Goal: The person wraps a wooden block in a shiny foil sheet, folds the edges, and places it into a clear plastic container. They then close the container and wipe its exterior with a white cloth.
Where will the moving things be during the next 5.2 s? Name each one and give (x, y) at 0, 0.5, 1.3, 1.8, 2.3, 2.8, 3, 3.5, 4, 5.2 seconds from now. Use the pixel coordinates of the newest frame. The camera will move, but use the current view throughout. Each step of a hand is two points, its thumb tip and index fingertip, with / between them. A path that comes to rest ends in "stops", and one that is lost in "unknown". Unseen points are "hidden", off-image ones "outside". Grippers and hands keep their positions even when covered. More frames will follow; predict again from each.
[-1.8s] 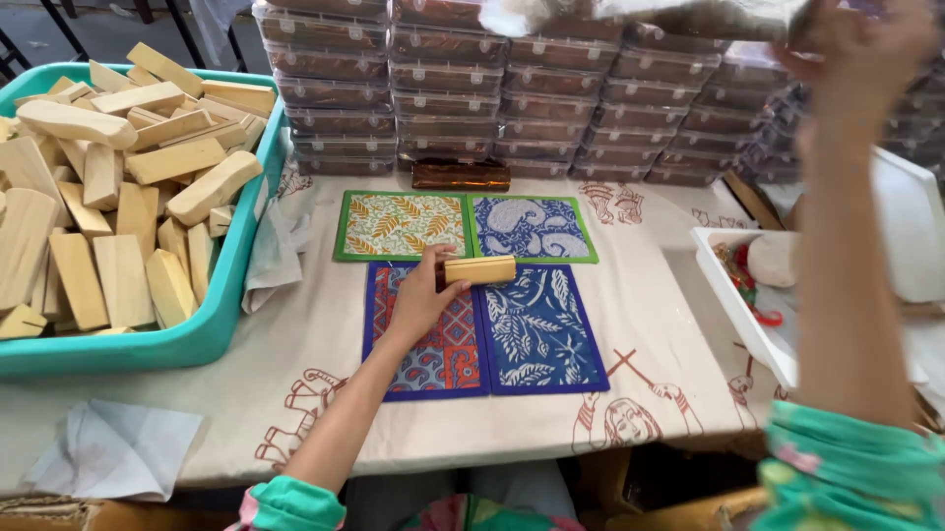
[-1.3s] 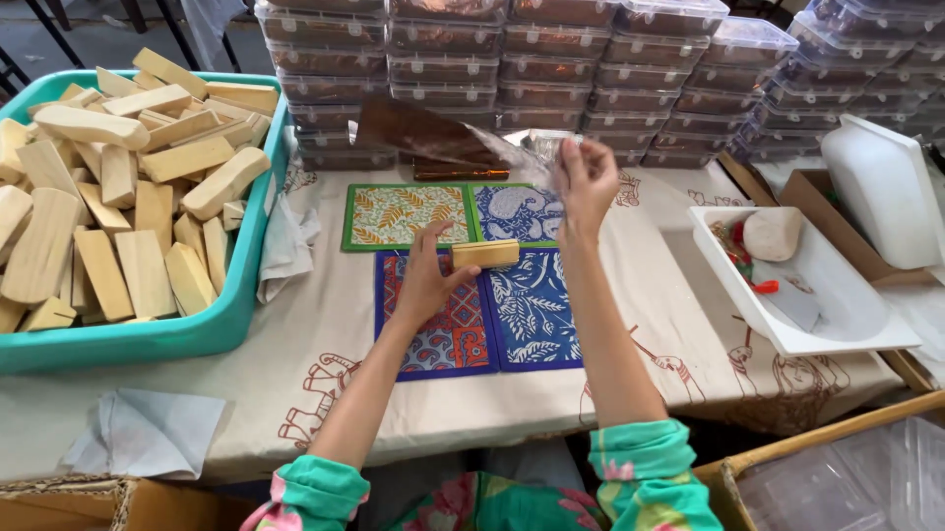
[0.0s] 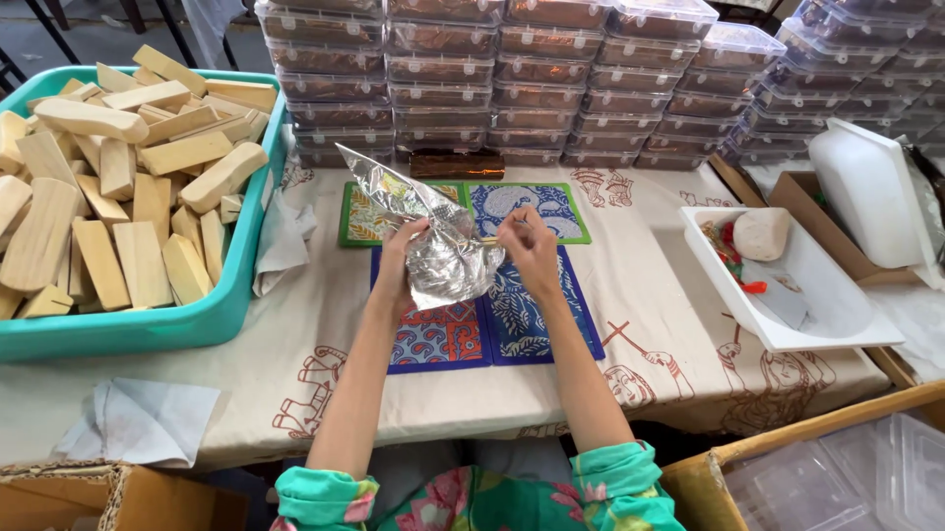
wooden block: hidden hidden hidden hidden (484, 249) (482, 249) (486, 242) (518, 199) (483, 243) (473, 253)
copper and silver foil sheet: (431, 236) (459, 257) (476, 220) (456, 197) (398, 185) (387, 193) (401, 210) (443, 242) (425, 248) (450, 225)
left hand: (424, 221)/(431, 220) (458, 251)/(455, 233) (459, 234)/(433, 201) (443, 253)/(489, 217) (441, 250)/(451, 199) (445, 232)/(437, 233) (455, 242)/(438, 257) (484, 266)/(476, 236) (490, 285)/(481, 252) (495, 294)/(474, 240)
right hand: (505, 225)/(507, 229) (508, 223)/(483, 231) (518, 219)/(524, 189) (534, 205)/(538, 181) (484, 266)/(488, 230) (486, 266)/(487, 233) (490, 260)/(497, 227) (523, 216)/(531, 195) (499, 259)/(487, 230) (480, 262)/(479, 241)

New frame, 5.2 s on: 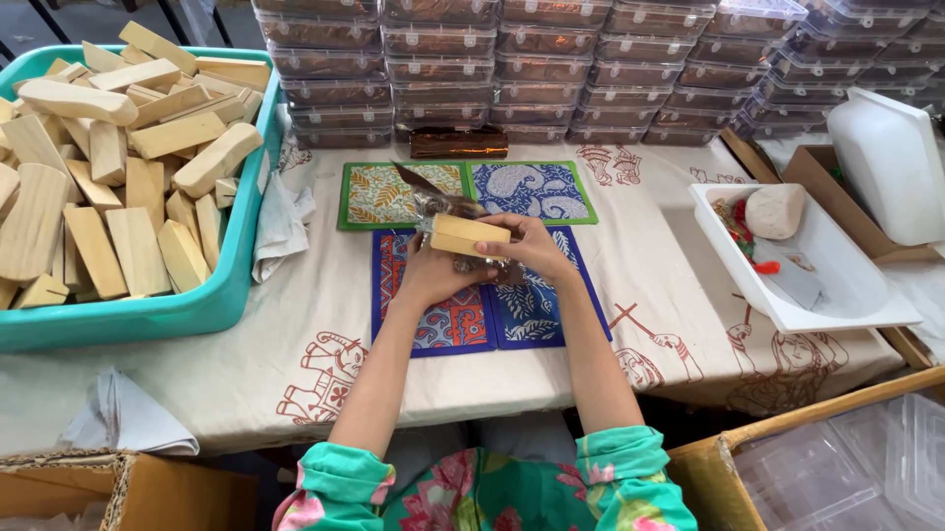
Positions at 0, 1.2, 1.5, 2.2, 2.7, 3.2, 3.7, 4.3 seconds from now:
copper and silver foil sheet: (447, 209) (465, 219) (456, 211) (464, 200) (457, 194) (459, 200) (459, 201) (464, 230)
left hand: (494, 279)/(472, 224) (467, 281)/(457, 233) (464, 276)/(457, 235) (468, 278)/(457, 232) (471, 285)/(467, 279) (482, 291)/(473, 273) (473, 269)/(464, 262) (464, 258)/(454, 241)

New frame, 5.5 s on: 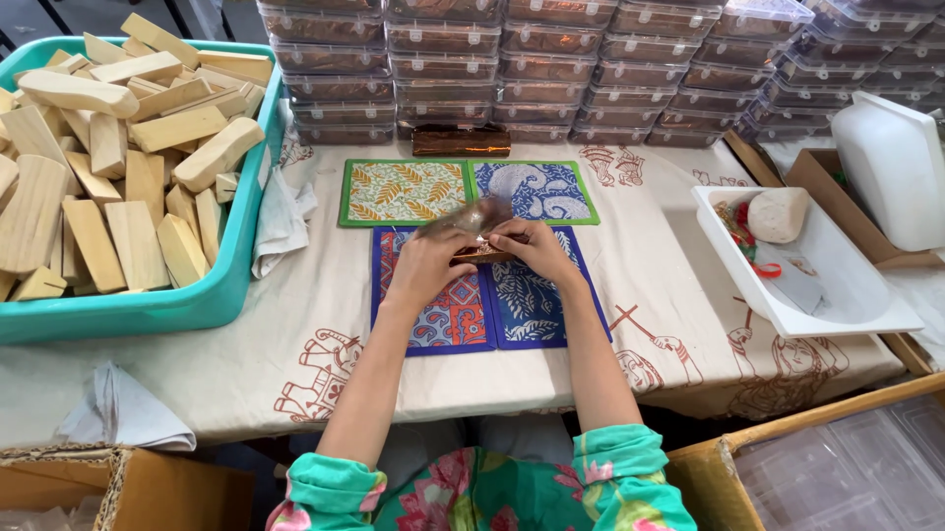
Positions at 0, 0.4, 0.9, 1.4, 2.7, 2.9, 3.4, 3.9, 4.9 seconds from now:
left hand: (476, 272)/(473, 242) (474, 258)/(472, 236) (474, 245)/(471, 228) (472, 240)/(468, 226) (451, 213)/(427, 190) (447, 215)/(396, 194) (457, 234)/(439, 234) (411, 182)/(381, 177) (434, 209)/(407, 237)
right hand: (493, 241)/(489, 236) (506, 214)/(491, 223) (489, 242)/(497, 228) (483, 259)/(489, 227) stops

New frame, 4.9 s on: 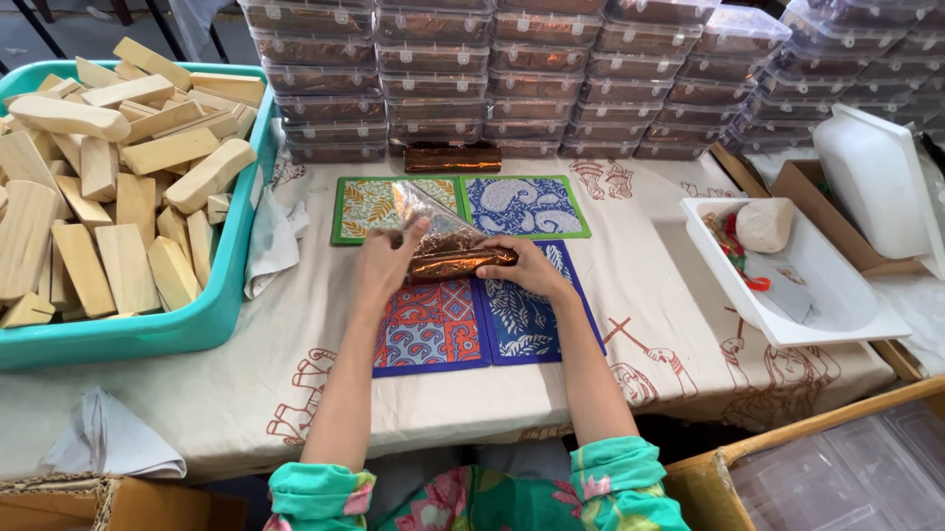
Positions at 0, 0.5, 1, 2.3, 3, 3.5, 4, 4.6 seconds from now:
left hand: (424, 227)/(398, 255) (456, 262)/(431, 257) (458, 259)/(428, 270) (478, 272)/(472, 250) (474, 271)/(468, 248) (473, 268)/(467, 250) (434, 259)/(411, 225) (433, 262)/(447, 238)
right hand: (476, 276)/(475, 249) (476, 277)/(474, 251) (477, 277)/(476, 251) (483, 251)/(492, 207) (491, 249)/(498, 216) (487, 266)/(497, 199) (495, 262)/(494, 207) (494, 259)/(499, 239)

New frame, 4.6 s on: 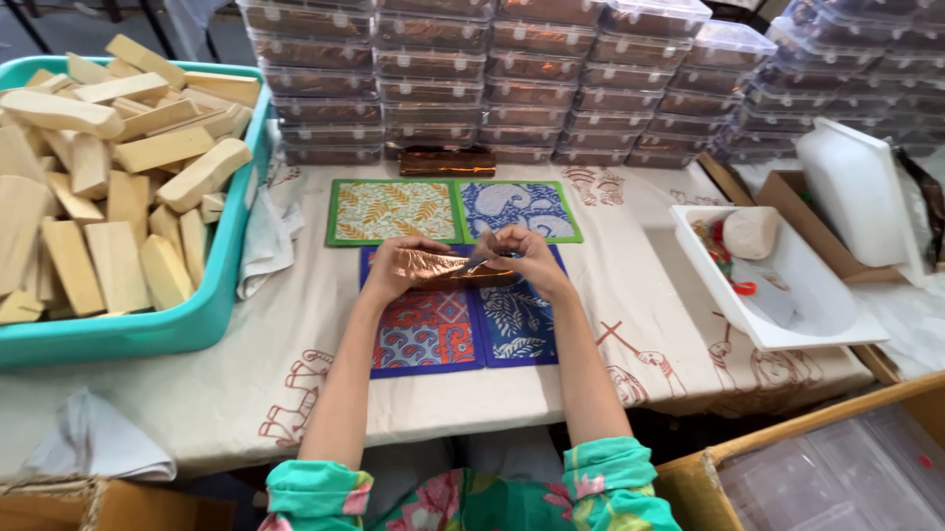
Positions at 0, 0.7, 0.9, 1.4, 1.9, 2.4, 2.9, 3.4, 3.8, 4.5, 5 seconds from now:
copper and silver foil sheet: (452, 264) (467, 267) (466, 267) (454, 261) (476, 267) (473, 253) (455, 257) (460, 253) (450, 248) (458, 256) (453, 259)
left hand: (429, 267)/(444, 243) (434, 271)/(446, 244) (444, 281)/(445, 252) (405, 241)/(410, 225) (462, 290)/(461, 248) (462, 267)/(449, 267) (445, 264)/(424, 224) (442, 255)/(432, 250) (408, 225)/(392, 211) (437, 256)/(423, 246) (406, 244)/(414, 229)
right hand: (490, 265)/(495, 245) (489, 257)/(491, 250) (489, 258)/(495, 253) (491, 255)/(500, 251) (491, 257)/(501, 252) (484, 260)/(486, 255) (483, 257)/(481, 250) (481, 252)/(480, 244) (484, 250)/(485, 249) stops

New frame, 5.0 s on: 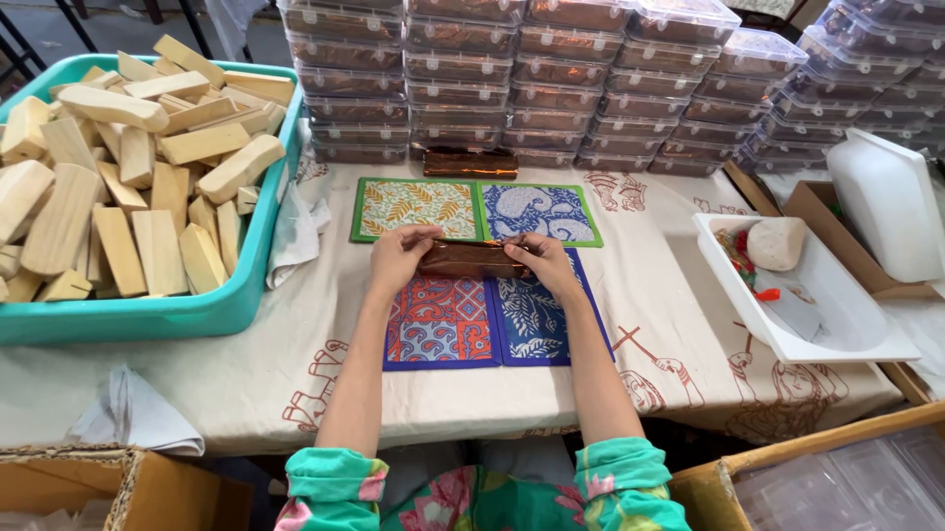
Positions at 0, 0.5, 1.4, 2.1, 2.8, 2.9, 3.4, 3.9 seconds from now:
copper and silver foil sheet: (472, 258) (492, 260) (501, 253) (494, 243) (473, 166) stops
left hand: (427, 241)/(435, 227) (486, 278)/(484, 237) (487, 273)/(485, 247) (473, 259)/(464, 215) (464, 184)/(459, 160) (468, 178)/(461, 160) (473, 183)/(460, 168) (467, 176)/(442, 169)
right hand: (508, 248)/(503, 245) (508, 250)/(503, 246) (502, 258)/(503, 236) (509, 237)/(515, 228) (510, 164)/(502, 161) (511, 159)/(503, 160) (509, 161)/(511, 167) (500, 170)/(511, 166)

